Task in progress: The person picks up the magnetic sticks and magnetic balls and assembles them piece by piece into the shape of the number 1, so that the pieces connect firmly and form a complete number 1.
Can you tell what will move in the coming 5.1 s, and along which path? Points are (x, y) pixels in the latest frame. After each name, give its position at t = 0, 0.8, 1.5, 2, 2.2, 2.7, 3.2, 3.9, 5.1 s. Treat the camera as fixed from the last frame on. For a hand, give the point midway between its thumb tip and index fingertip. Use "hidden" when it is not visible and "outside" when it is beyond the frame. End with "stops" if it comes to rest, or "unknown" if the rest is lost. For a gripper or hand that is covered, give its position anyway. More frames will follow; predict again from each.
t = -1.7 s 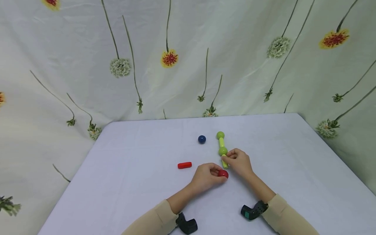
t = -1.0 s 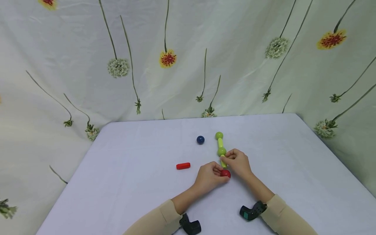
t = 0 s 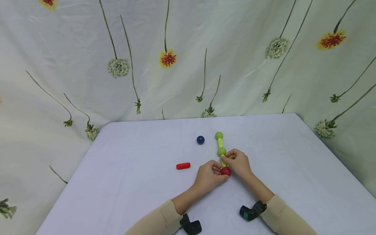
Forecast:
red magnetic stick: (183, 166) (183, 166) (183, 166) (184, 166) (183, 166) (186, 167) (193, 168) (205, 180) (226, 186)
left hand: (218, 172) (204, 165) (181, 159) (178, 166) (178, 166) (179, 167) (186, 170) (198, 180) (218, 188)
right hand: (217, 157) (218, 158) (219, 164) (218, 166) stops

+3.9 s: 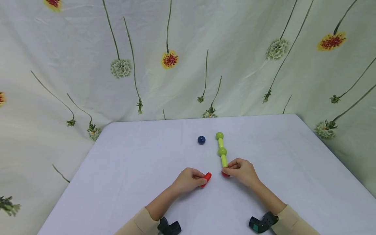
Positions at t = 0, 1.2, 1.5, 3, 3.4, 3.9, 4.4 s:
red magnetic stick: (206, 180) (227, 186) (228, 185) (227, 179) stops
left hand: (199, 180) (219, 187) (221, 186) (221, 179) (220, 179) (219, 178) (213, 176)

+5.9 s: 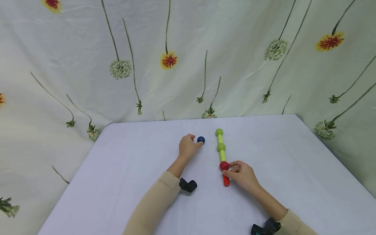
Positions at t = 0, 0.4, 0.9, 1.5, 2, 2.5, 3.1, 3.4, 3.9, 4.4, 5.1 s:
blue magnetic ball: (201, 140) (201, 141) (201, 140) (199, 146) (200, 153) (202, 159) (209, 170) (212, 176) (214, 182) (220, 192) (225, 196)
left hand: (191, 140) (193, 138) (195, 138) (194, 144) (194, 151) (196, 158) (203, 169) (206, 175) (208, 182) (215, 192) (219, 196)

